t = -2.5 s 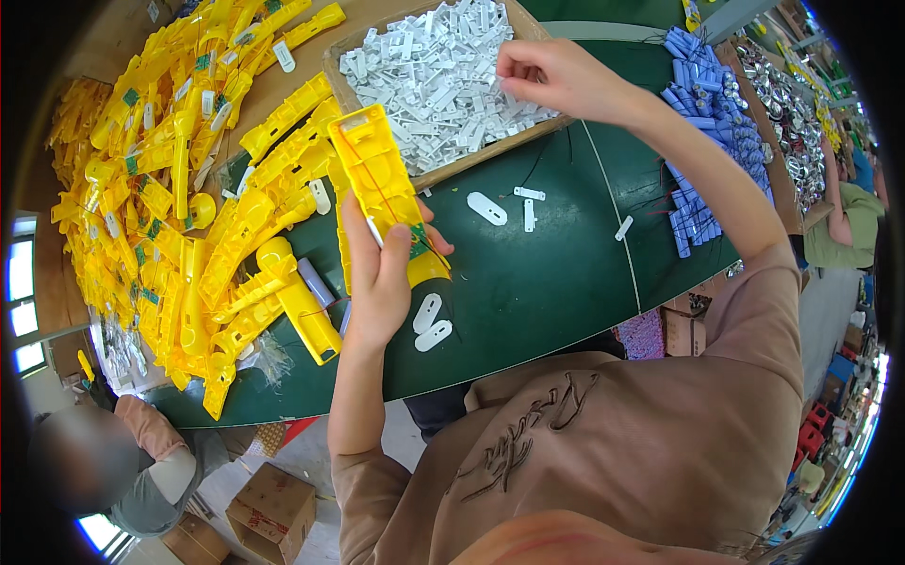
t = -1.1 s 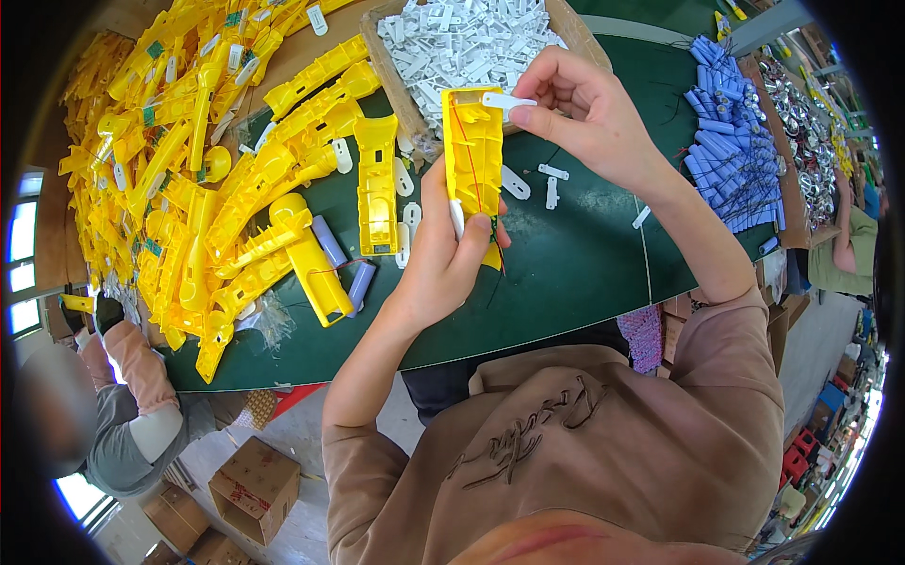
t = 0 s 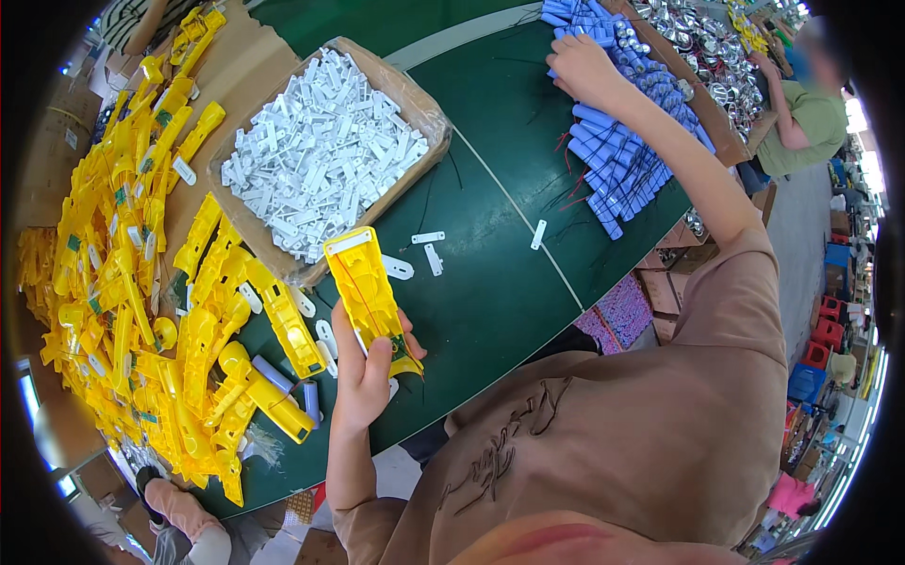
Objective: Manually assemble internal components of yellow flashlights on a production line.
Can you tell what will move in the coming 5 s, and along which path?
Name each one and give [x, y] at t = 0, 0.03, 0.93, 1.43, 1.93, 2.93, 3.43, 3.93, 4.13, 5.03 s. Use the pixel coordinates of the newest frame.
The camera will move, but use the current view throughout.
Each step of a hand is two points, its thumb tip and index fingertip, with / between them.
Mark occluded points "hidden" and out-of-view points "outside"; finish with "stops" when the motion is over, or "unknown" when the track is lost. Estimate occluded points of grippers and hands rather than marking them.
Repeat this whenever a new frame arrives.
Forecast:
yellow flashlight housing: [369, 298] [369, 298] [349, 285] [360, 282] [346, 281] outside outside stops
small white plastic strip: [349, 243] [349, 243] [315, 224] [328, 224] [313, 226] hidden hidden hidden hidden hidden
blue cylindrical battery with wires: hidden hidden [454, 219] [364, 298] [342, 279] outside outside stops
yellow flashlight housing: hidden hidden hidden hidden hidden hidden [118, 215] [261, 287] [293, 365] [231, 288]
white wired LED panel: hidden hidden hidden hidden hidden hidden hidden [392, 389] [396, 381] [446, 292]
left hand: [384, 342]/[364, 285] [384, 342]/[364, 286] [369, 324]/[341, 275] [380, 318]/[344, 270] [368, 306]/[337, 262] [170, 211]/[158, 196] [114, 214]/[105, 223] [173, 317]/[148, 310] [249, 398]/[216, 345] [222, 359]/[271, 323]
right hand: [555, 76]/[555, 66] [550, 75]/[548, 65] [453, 197]/[437, 179] [349, 276]/[346, 259] [326, 262]/[322, 213] outside outside [326, 315]/[251, 276] [361, 365]/[241, 338] [464, 349]/[363, 278]

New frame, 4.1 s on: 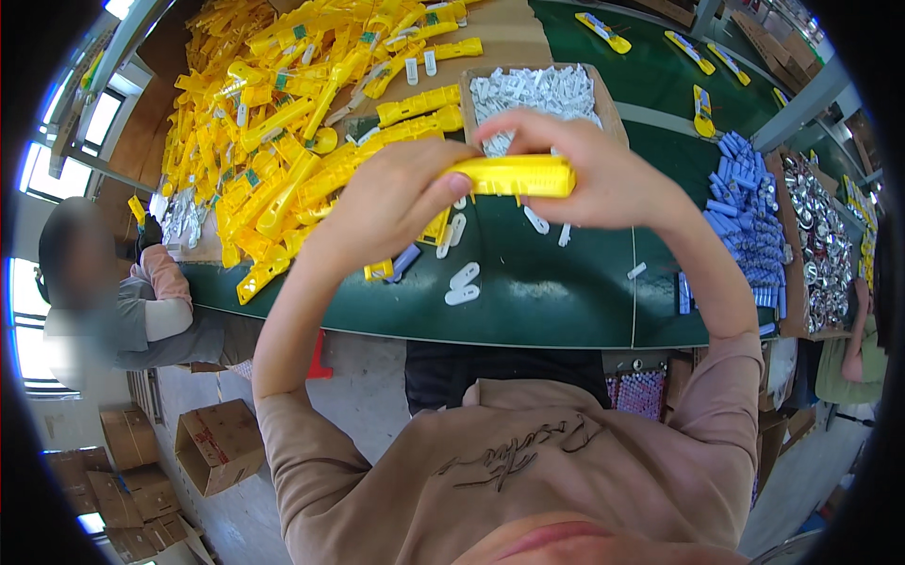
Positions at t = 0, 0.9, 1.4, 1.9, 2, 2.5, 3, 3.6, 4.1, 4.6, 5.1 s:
yellow flashlight housing: [498, 177] [485, 124] [529, 170] [561, 230] [565, 247] [543, 226] [543, 246] [527, 224] [507, 203] [501, 175] [509, 159]
white wired LED panel: [537, 237] [633, 164] [572, 158] [573, 183] [571, 194] hidden hidden hidden hidden hidden hidden
left hand: [457, 168]/[454, 136] [448, 145]/[475, 166] [510, 191]/[503, 192] [539, 234]/[529, 253] [530, 233]/[547, 267] [505, 221]/[544, 233] [518, 260]/[525, 230] [515, 247]/[520, 216] [488, 214]/[501, 195] [505, 196]/[501, 172] [512, 191]/[518, 168]
right hand: [534, 207]/[488, 139] [628, 186]/[605, 143] [572, 183]/[567, 177] [600, 170]/[595, 158] [614, 175]/[585, 168] [567, 215]/[569, 167] [555, 238]/[555, 199] [540, 254]/[550, 257] [525, 241]/[533, 238] [524, 236]/[525, 215] [697, 179]/[696, 171]

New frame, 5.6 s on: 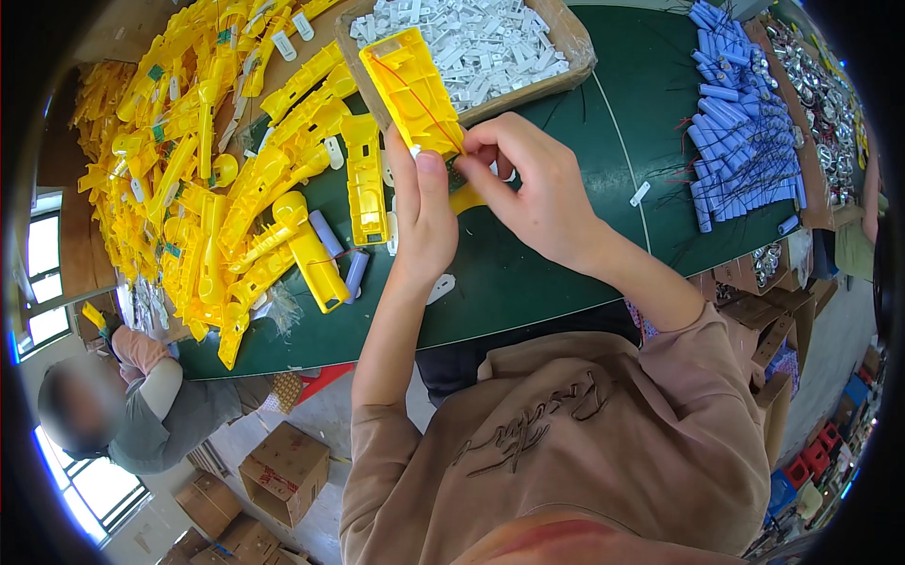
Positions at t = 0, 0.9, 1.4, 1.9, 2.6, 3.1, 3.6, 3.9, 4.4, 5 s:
yellow flashlight housing: [417, 110] [402, 119] [419, 148] [452, 147] [460, 141] [472, 140] [463, 142] [470, 144] [457, 150] [448, 146]
blue cylindrical battery with wires: hidden hidden hidden [609, 99] [584, 131] [529, 156] [476, 146] [478, 133] [452, 137] [444, 128]
left hand: [432, 150]/[417, 109] [428, 145]/[417, 113] [444, 177]/[438, 133] [466, 185]/[463, 144] [467, 178]/[467, 137] [477, 178]/[464, 129] [476, 177]/[458, 127] [473, 182]/[465, 135] [467, 172]/[465, 141] [451, 172]/[453, 145]
right hand: [462, 172]/[475, 151] [455, 179]/[460, 172] [715, 88]/[710, 81] [623, 87]/[595, 55] [592, 144]/[598, 134] [526, 138]/[523, 108] [469, 127]/[477, 104] [467, 116]/[474, 95] [454, 121]/[448, 97] [487, 36]/[493, 33]

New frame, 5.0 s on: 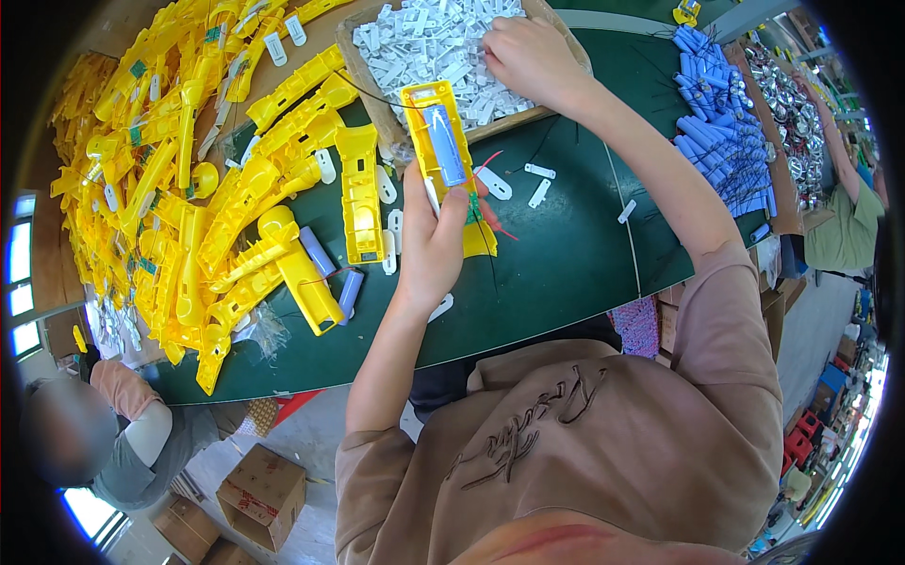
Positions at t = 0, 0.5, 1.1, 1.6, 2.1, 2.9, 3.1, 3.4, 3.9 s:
yellow flashlight housing: [445, 162] [459, 160] [467, 167] [479, 175] [476, 181] [483, 151] [620, 8] outside outside
blue cylindrical battery with wires: [444, 144] [463, 151] [471, 153] [481, 159] [475, 158] [493, 141] outside outside outside
small white plastic strip: hidden [487, 81] [456, 95] [474, 98] [468, 101] [482, 76] hidden hidden hidden
yellow flashlight housing: hidden hidden hidden hidden hidden hidden hidden [246, 62] [227, 66]
left hand: [455, 190]/[457, 163] [475, 196]/[466, 154] [477, 199]/[470, 157] [484, 203]/[485, 165] [483, 206]/[480, 168] [482, 201]/[440, 146] [351, 183]/[318, 134] [212, 103]/[201, 97] [214, 97]/[198, 92]
right hand: [487, 54]/[491, 51] [500, 88]/[484, 70] [472, 98]/[470, 86] [481, 97]/[454, 82] [472, 139]/[448, 97] [495, 135]/[486, 50] outside outside outside

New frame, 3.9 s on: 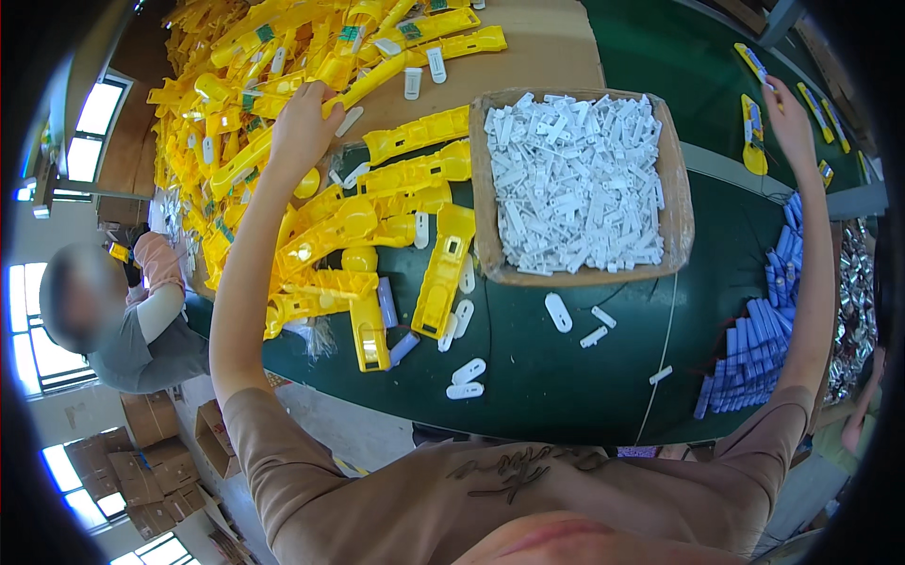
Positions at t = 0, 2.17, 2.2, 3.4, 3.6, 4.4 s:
yellow flashlight housing: [361, 85] [479, 301] [502, 296] [611, 416] [593, 413] [575, 374]
white wired LED panel: hidden [633, 403] [633, 373] [611, 342] hidden hidden
left hand: [340, 106]/[326, 92] [452, 322]/[467, 284] [473, 329]/[481, 291] [562, 436]/[574, 402] [531, 432]/[567, 393] [538, 399]/[540, 327]
right hand: [764, 87]/[765, 79] [630, 427]/[625, 403] [636, 394]/[627, 373] [670, 315]/[632, 319] [624, 369]/[607, 314] [577, 341]/[582, 280]

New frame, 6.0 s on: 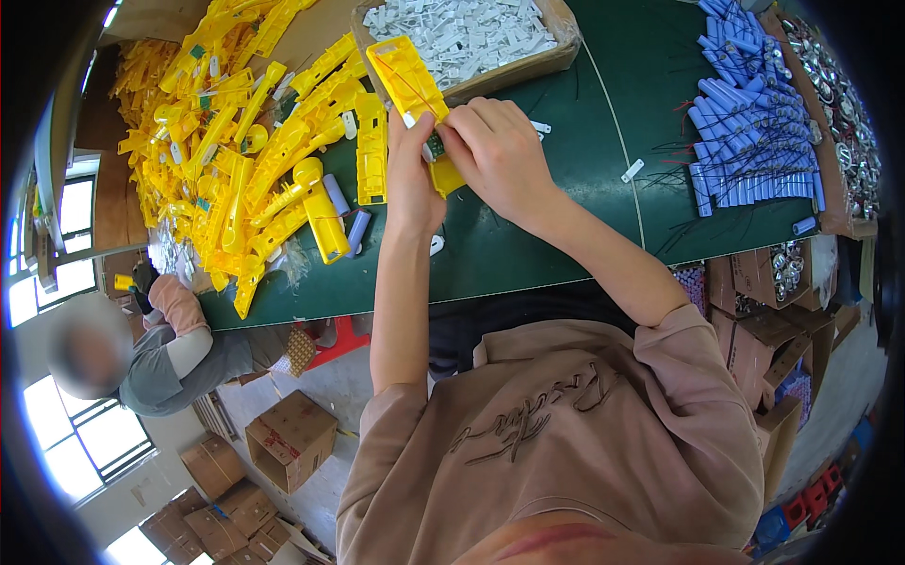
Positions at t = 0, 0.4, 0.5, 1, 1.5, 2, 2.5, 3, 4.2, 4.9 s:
yellow flashlight housing: [416, 106] [438, 75] [440, 74] [433, 71] [442, 73] [437, 76] [440, 101] [445, 97] [469, 101] [413, 91]
blue cylindrical battery with wires: hidden hidden hidden hidden hidden hidden hidden hidden [467, 88] [408, 79]
left hand: [412, 112]/[422, 91] [435, 88]/[443, 68] [430, 83]/[447, 69] [435, 81]/[442, 66] [437, 87]/[439, 70] [448, 87]/[449, 70] [449, 118]/[449, 88] [453, 124]/[449, 93] [484, 120]/[477, 100] [424, 112]/[420, 85]
right hand: [448, 137]/[457, 133] [460, 114]/[471, 110] [462, 111]/[475, 108] [458, 102]/[471, 104] [463, 99]/[478, 97] [459, 118]/[469, 112] [618, 55]/[622, 54] [692, 35]/[697, 30] [461, 68]/[471, 66] [497, 11]/[487, 1]

